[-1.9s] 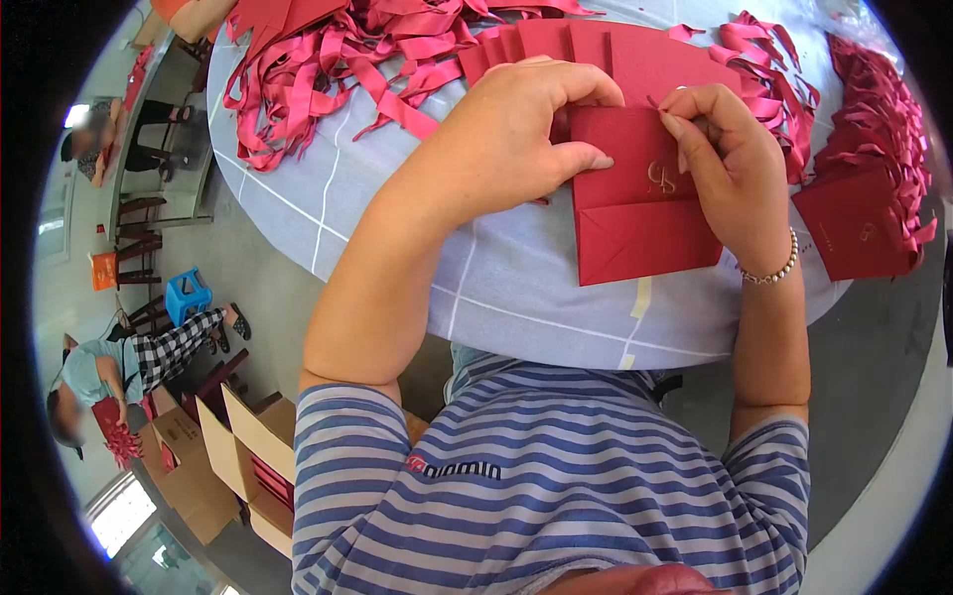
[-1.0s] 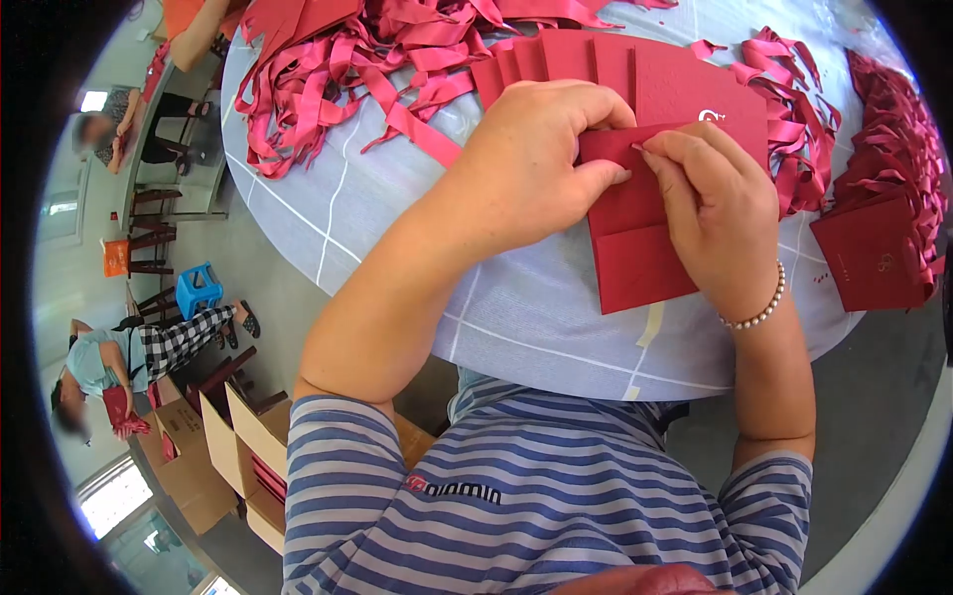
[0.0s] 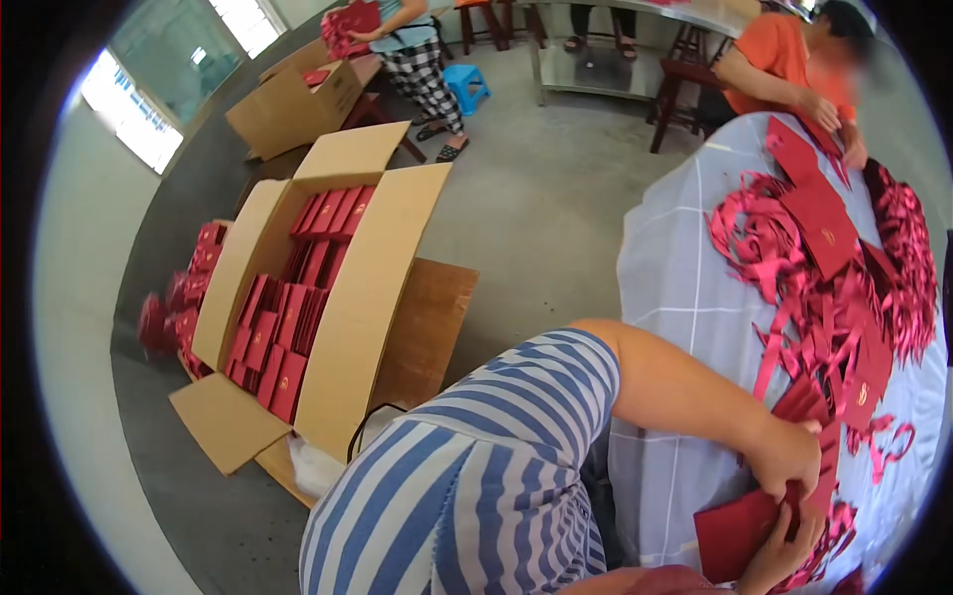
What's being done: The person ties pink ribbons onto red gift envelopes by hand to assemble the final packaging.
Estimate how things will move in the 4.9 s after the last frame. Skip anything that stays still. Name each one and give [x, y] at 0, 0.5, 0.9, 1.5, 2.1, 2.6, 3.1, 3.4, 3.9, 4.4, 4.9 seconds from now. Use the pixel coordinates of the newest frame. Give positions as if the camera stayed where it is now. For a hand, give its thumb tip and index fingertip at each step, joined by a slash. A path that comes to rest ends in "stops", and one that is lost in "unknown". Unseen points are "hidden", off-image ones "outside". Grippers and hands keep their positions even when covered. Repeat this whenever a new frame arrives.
red paper gift bag with gold logo: [749, 533] [732, 535] [733, 538] [735, 529] stops
pink satin ribbon: [776, 517] [767, 532] [756, 537] [759, 530] [745, 543] [762, 558] [739, 541] [741, 541] [744, 549] [736, 555] [733, 554]
left hand: [772, 504]/[789, 507] [770, 510]/[781, 508] [765, 515]/[776, 516] [793, 486]/[798, 467] [766, 532]/[781, 517] [764, 523]/[775, 514] [762, 524]/[776, 509] [759, 523]/[777, 509] [758, 519]/[777, 509] [751, 522]/[776, 512] [751, 523]/[776, 512]
right hand: [788, 501]/[805, 496] [800, 524]/[793, 527] [781, 520]/[779, 528] [769, 571]/[756, 575] [724, 587]/[729, 589] outside [738, 577]/[732, 580] [726, 583]/[736, 583] outside outside/[774, 588] [757, 546]/[760, 548]

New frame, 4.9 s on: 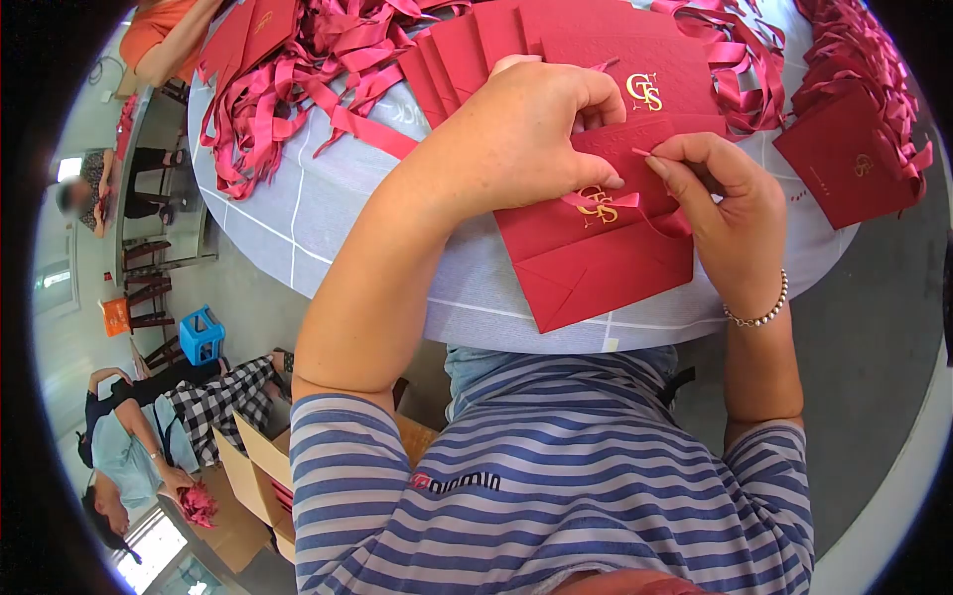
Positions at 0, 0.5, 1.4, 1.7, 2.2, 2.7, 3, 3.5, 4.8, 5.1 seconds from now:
red paper gift bag with gold logo: [596, 223] [599, 223] [601, 235] [614, 232] [613, 234] [613, 232] [615, 233] [610, 230] [630, 247] [634, 255]
pink satin ribbon: [655, 217] [620, 212] [626, 186] [662, 182] [668, 191] [666, 191] [670, 194] [667, 194] [686, 226] [675, 114]
left hand: [607, 174]/[602, 122] [604, 156]/[607, 124] [607, 167]/[596, 137] [623, 161]/[605, 136] [624, 163]/[604, 136] [622, 166]/[607, 139] [624, 166]/[607, 140] [618, 158]/[605, 130] [615, 189]/[637, 181] [629, 182]/[638, 177]
right hand: [660, 166]/[668, 160] [643, 152]/[648, 149] [644, 148]/[656, 156] [721, 256]/[754, 200] unknown

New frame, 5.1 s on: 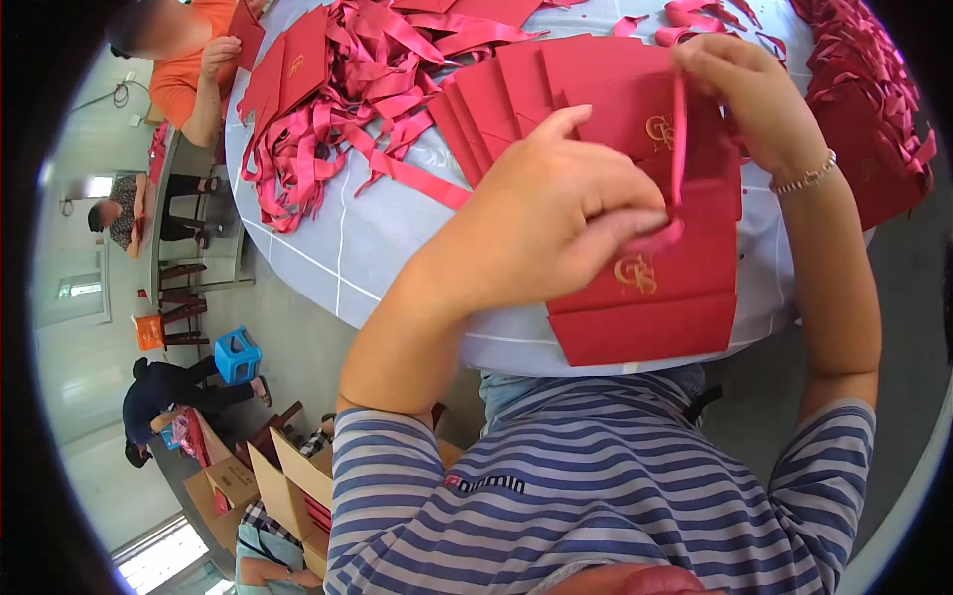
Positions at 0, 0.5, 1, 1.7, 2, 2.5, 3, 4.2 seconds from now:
red paper gift bag with gold logo: [643, 286] [659, 279] [663, 284] [727, 289] [625, 181] [622, 207] [642, 198] [641, 236]
pink satin ribbon: [679, 149] [669, 141] [670, 144] [704, 92] [656, 81] [663, 103] [621, 94] [655, 122]
left hand: [636, 219]/[645, 214] [643, 223]/[658, 214] [657, 231]/[670, 223] [612, 221]/[617, 158] [473, 68]/[466, 42] [612, 168]/[601, 103] [551, 124]/[556, 101] [620, 199]/[611, 153]
right hand: [686, 57]/[681, 73] [698, 84]/[656, 98] [630, 128]/[619, 161] [688, 195]/[619, 87] [658, 124]/[651, 74] [667, 126]/[662, 98] [690, 113]/[676, 94] [665, 136]/[656, 120]

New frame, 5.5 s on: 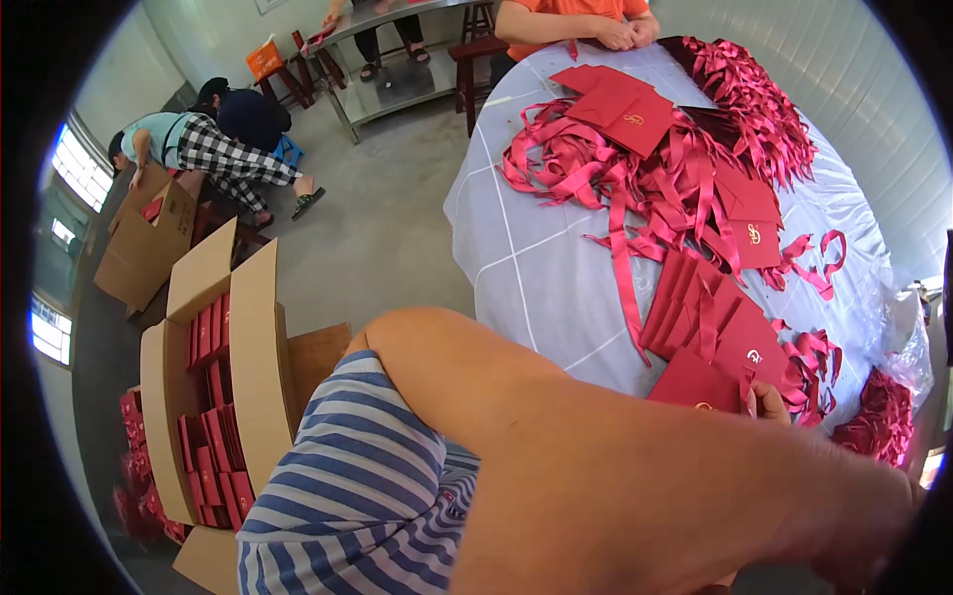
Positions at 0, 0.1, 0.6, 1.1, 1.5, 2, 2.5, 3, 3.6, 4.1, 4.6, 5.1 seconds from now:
red paper gift bag with gold logo: [697, 394] [694, 400] [694, 406] [699, 413] [703, 418] [725, 412] [712, 381] [716, 393] [718, 388] [716, 384] [715, 394] [711, 381]
pink satin ribbon: [749, 394] [748, 396] [746, 397] [755, 396] [763, 395] [778, 401] [751, 331] [758, 350] [755, 337] [759, 340] [768, 360] [767, 334]
pink satin ribbon: hidden hidden hidden hidden hidden hidden hidden [802, 436] [719, 474] [742, 465] [733, 462] [731, 443]
left hand: outside/[837, 523] outside/[829, 525] [633, 559]/[849, 463] [714, 476]/[847, 401] [729, 398]/[754, 373] [724, 382]/[743, 359] [728, 328]/[713, 319] [730, 347]/[719, 331] [731, 336]/[718, 318] [729, 332]/[719, 320] [717, 359]/[731, 342] [709, 348]/[718, 329]
right hand: [744, 391]/[741, 392] [748, 389]/[745, 389] [744, 393]/[744, 391] [743, 394]/[741, 392] [765, 395]/[768, 391] [779, 396]/[777, 394] [815, 417]/[814, 410] [836, 416]/[832, 407] [735, 442]/[752, 443] [662, 465]/[671, 454] [748, 394]/[754, 390] [734, 361]/[739, 353]

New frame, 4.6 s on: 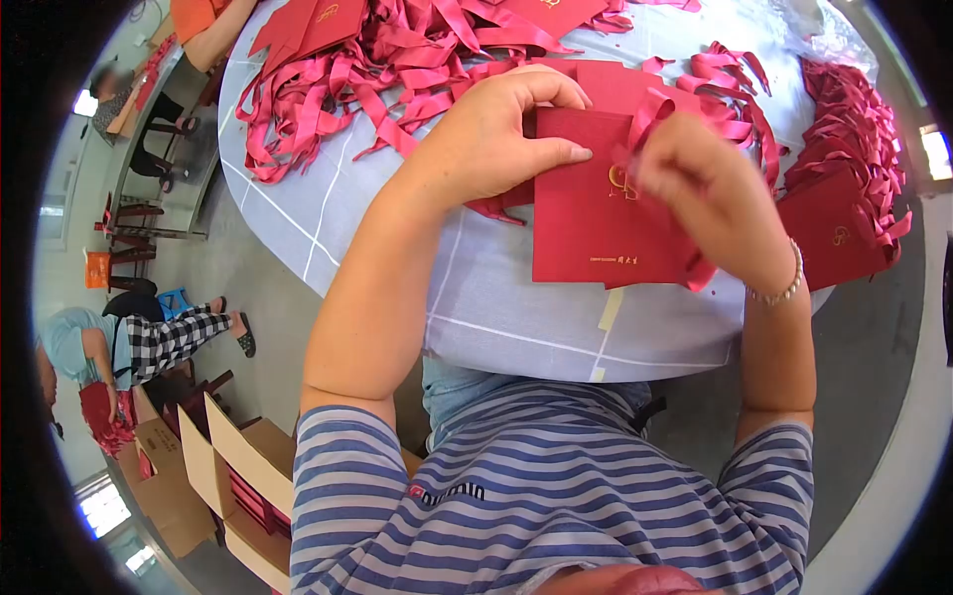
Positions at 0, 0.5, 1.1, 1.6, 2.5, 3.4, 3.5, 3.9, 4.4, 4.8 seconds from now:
red paper gift bag with gold logo: [610, 198] [595, 185] [599, 188] [609, 191] [612, 192] [654, 238] [644, 230] [543, 217] [539, 197] [529, 190]
pink satin ribbon: [649, 110] [625, 81] [624, 79] [619, 77] [581, 78] [637, 142] [665, 107] [598, 101] [579, 78] [561, 69]
pink satin ribbon: [697, 271] [677, 246] [669, 242] [616, 141] [616, 135] [632, 200] [671, 223] [597, 218] [578, 179] [609, 129]
left hand: [580, 156]/[581, 124] [562, 150]/[555, 120] [571, 152]/[555, 119] [576, 154]/[559, 123] [582, 160]/[590, 126] [606, 203]/[611, 174] [591, 196]/[588, 166] [512, 150]/[508, 122] [512, 127]/[496, 116] [488, 114]/[486, 89]
right hand: [653, 170]/[658, 161] [604, 142]/[603, 128] [604, 145]/[598, 135] [601, 138]/[605, 134] [612, 145]/[627, 117] [647, 104]/[649, 106] [694, 72]/[692, 69] [629, 221]/[628, 187] [620, 216]/[624, 196] [699, 159]/[702, 151]

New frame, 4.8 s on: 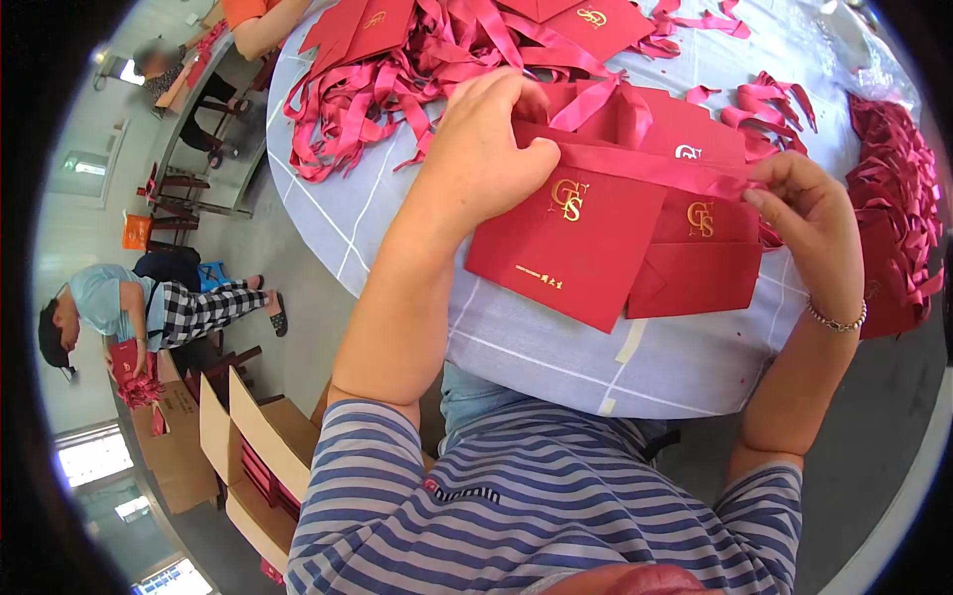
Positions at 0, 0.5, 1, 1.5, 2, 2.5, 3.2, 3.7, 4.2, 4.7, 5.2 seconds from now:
red paper gift bag with gold logo: [569, 223] [548, 250] [545, 226] [540, 222] [541, 226] [566, 237] [573, 258] [560, 260] [587, 248] [586, 248] [586, 240]
pink satin ribbon: [610, 98] [610, 115] [579, 105] [568, 100] [571, 102] [594, 115] [593, 115] [572, 113] hidden hidden hidden
pink satin ribbon: [655, 168] [627, 233] [618, 227] [620, 163] [621, 204] [603, 226] [611, 228] [594, 227] [619, 181] [634, 176] [648, 193]
left hand: [532, 140]/[533, 113] [573, 199]/[584, 171] [562, 170]/[555, 150] [559, 158]/[548, 141] [557, 166]/[547, 151] [582, 179]/[568, 155] [595, 189]/[591, 169] [583, 184]/[576, 171] [590, 186]/[577, 174] [598, 187]/[586, 170] [591, 200]/[591, 181]
right hand: [745, 207]/[748, 198] [792, 158]/[784, 130] [678, 253]/[688, 233] [699, 208]/[692, 204] [733, 194]/[729, 169] [636, 201]/[644, 192] [632, 194]/[648, 201] [614, 186]/[626, 193] [626, 176]/[633, 181] [633, 165]/[645, 147] [654, 178]/[668, 167]

